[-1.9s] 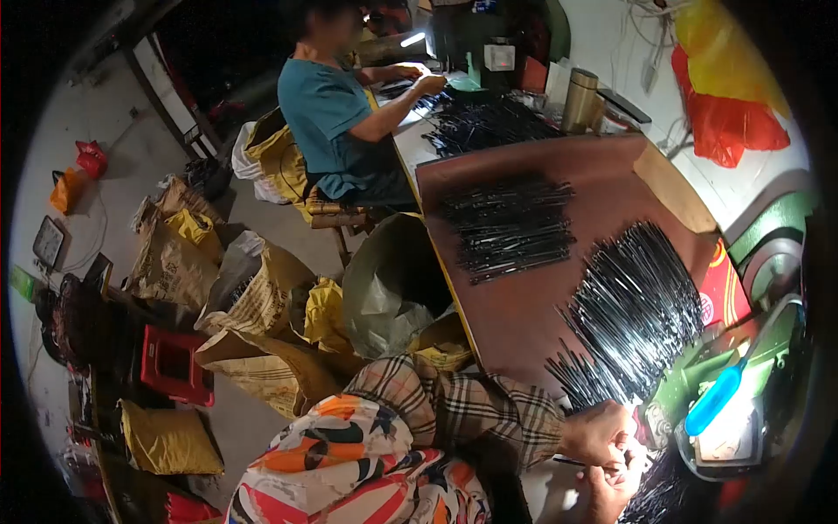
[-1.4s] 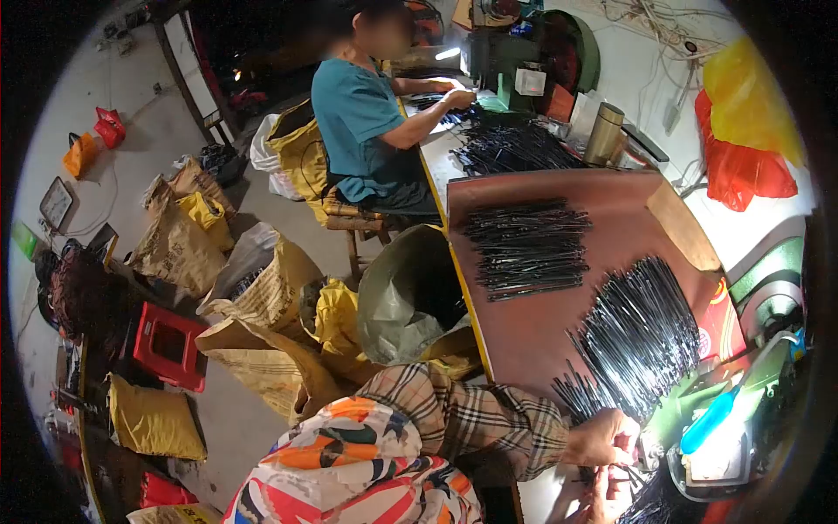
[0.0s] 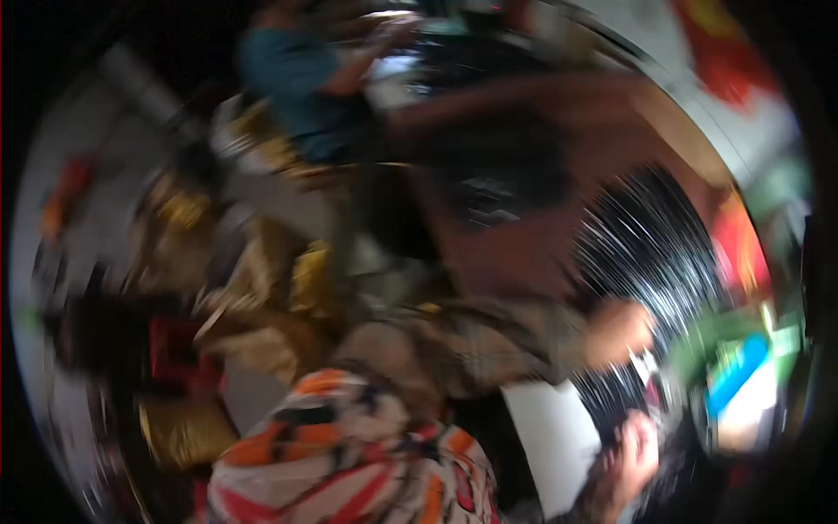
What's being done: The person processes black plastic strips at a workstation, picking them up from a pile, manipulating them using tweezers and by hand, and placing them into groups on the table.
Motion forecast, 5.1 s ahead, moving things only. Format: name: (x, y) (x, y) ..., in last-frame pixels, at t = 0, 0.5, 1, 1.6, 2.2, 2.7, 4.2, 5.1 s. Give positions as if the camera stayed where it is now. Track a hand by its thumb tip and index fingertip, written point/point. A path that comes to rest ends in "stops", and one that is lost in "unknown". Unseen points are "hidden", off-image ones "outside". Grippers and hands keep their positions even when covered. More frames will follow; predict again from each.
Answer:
black plastic strip: hidden hidden hidden (664, 368) (672, 403) (667, 398) (674, 396) (667, 400)
short thin black tweezers: hidden hidden hidden (659, 436) (671, 437) (671, 432) (679, 424) (677, 421)
left hand: (638, 346)/(637, 345) (643, 331)/(638, 323) (645, 361)/(639, 348) (661, 362)/(678, 364) (658, 412)/(666, 402) (652, 409)/(665, 396) (653, 400)/(679, 393) (650, 401)/(680, 393)
right hand: (629, 426)/(634, 417) (604, 348)/(604, 342) (627, 385)/(626, 381) (650, 425)/(649, 414) (666, 422)/(667, 410) (663, 418)/(662, 406) (674, 417)/(674, 402) (669, 412)/(669, 401)

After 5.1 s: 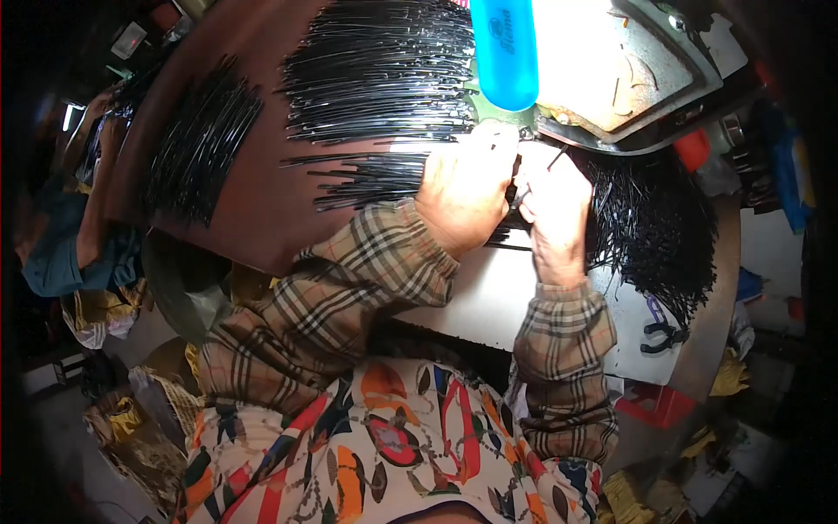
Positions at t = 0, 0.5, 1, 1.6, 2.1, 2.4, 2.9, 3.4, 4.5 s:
black plastic strip: (511, 155) (520, 150) (499, 146) (523, 154) (519, 131) (522, 129) (518, 130) (508, 145) (447, 253)
left hand: (493, 172)/(517, 135) (512, 174)/(514, 164) (470, 163)/(475, 165) (512, 154)/(506, 154) (508, 125)/(512, 125) (513, 113)/(510, 119) (509, 117)/(504, 128) (515, 111)/(495, 131) (423, 161)/(452, 157)
right hand: (532, 163)/(522, 153) (542, 167)/(533, 155) (546, 163)/(541, 167) (568, 160)/(557, 161) (561, 146)/(547, 138) (546, 148)/(546, 135) (556, 145)/(552, 132) (561, 150)/(555, 140) (473, 313)/(481, 297)

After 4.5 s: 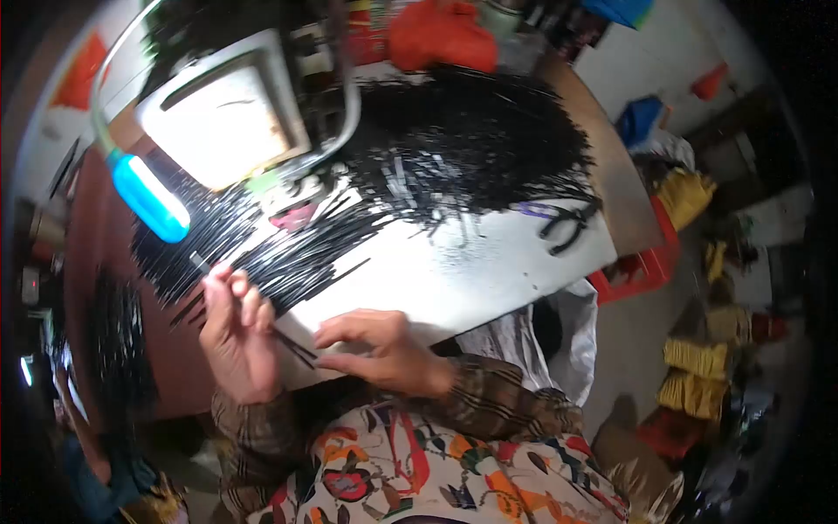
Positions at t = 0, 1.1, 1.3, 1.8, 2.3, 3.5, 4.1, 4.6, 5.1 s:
black plastic strip: (268, 327) (261, 306) (260, 302) (268, 293) (271, 234) (270, 231) (273, 230) (266, 210) (269, 204)
long thin black strip: hidden hidden hidden hidden (327, 311) (327, 306) (329, 306) (330, 296) (324, 290)

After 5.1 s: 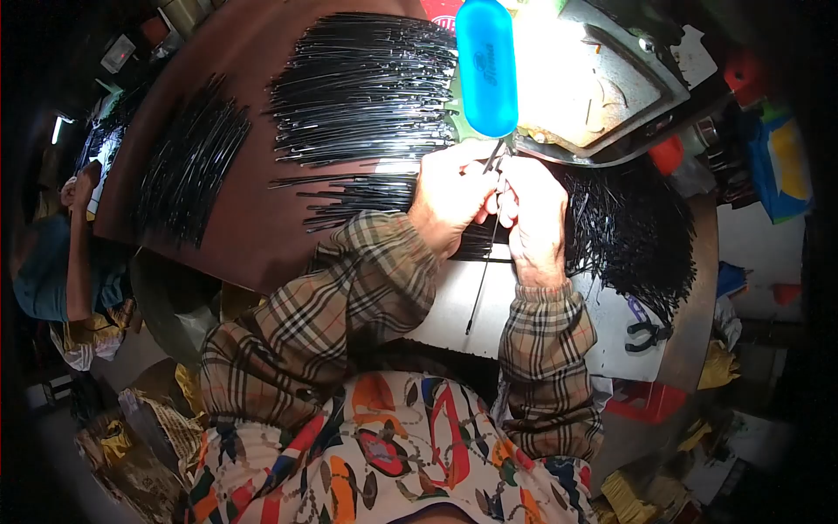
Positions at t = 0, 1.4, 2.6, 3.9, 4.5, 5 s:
black plastic strip: (492, 157) (467, 199) (467, 181) (443, 198) hidden hidden
long thin black strip: (486, 265) (458, 240) (464, 246) hidden hidden hidden
left hand: (499, 177)/(509, 158) (461, 233)/(468, 227) (471, 213)/(474, 216) (415, 216)/(426, 213) (270, 197)/(270, 175) (460, 271)/(483, 257)
right hand: (520, 170)/(502, 166) (513, 181)/(502, 168) (518, 168)/(499, 166) (496, 174)/(481, 174) (521, 231)/(525, 223) (510, 272)/(520, 264)

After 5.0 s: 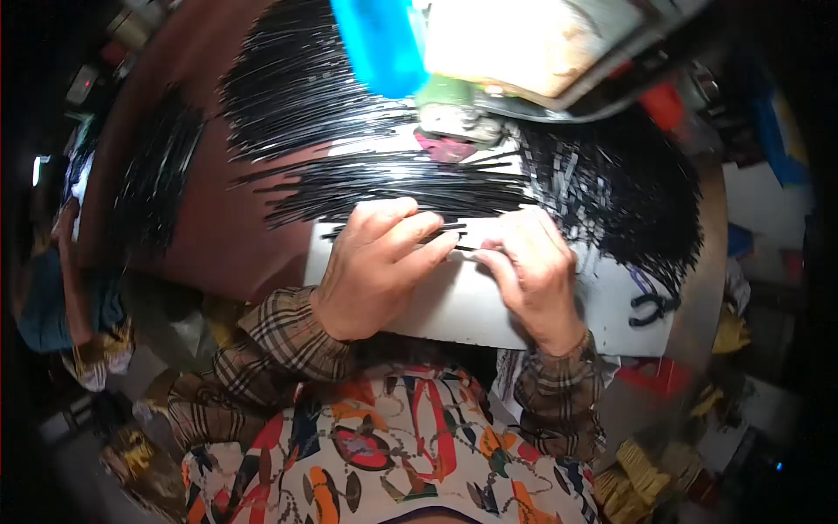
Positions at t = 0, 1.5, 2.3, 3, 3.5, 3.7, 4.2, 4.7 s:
black plastic strip: (465, 249) (442, 152) (447, 151) (455, 120) (455, 120) (452, 137) (456, 137) (462, 187)
left hand: (424, 257)/(447, 239) (434, 168)/(437, 149) (431, 160)/(442, 142) (442, 119)/(452, 104) (438, 117)/(454, 101) (435, 119)/(452, 109) (437, 118)/(443, 110) (435, 149)/(432, 149)
right hand: (486, 252)/(496, 243) (480, 171)/(475, 157) (481, 161)/(470, 154) (490, 136)/(482, 130) (487, 134)/(477, 127) (488, 139)/(475, 137) (490, 138)/(479, 134) (500, 215)/(507, 168)

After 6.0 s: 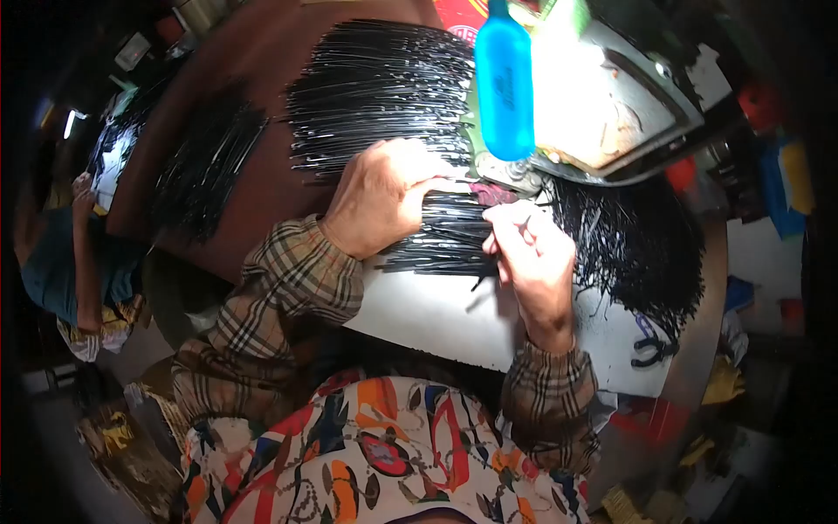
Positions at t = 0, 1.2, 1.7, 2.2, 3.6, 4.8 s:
black plastic strip: (443, 181) (497, 186) (505, 180) (504, 173) (506, 180) (510, 177)
short thin black tweezers: (503, 249) (523, 215) (535, 199) (533, 196) (534, 199) (549, 196)
left hand: (431, 176)/(443, 170) (490, 193)/(500, 181) (498, 185)/(507, 168) (495, 179)/(504, 166) (484, 193)/(512, 170) (503, 196)/(508, 168)
right hand: (501, 222)/(493, 217) (518, 196)/(508, 194) (533, 186)/(518, 185) (533, 182)/(519, 183) (528, 185)/(515, 187) (532, 192)/(519, 190)

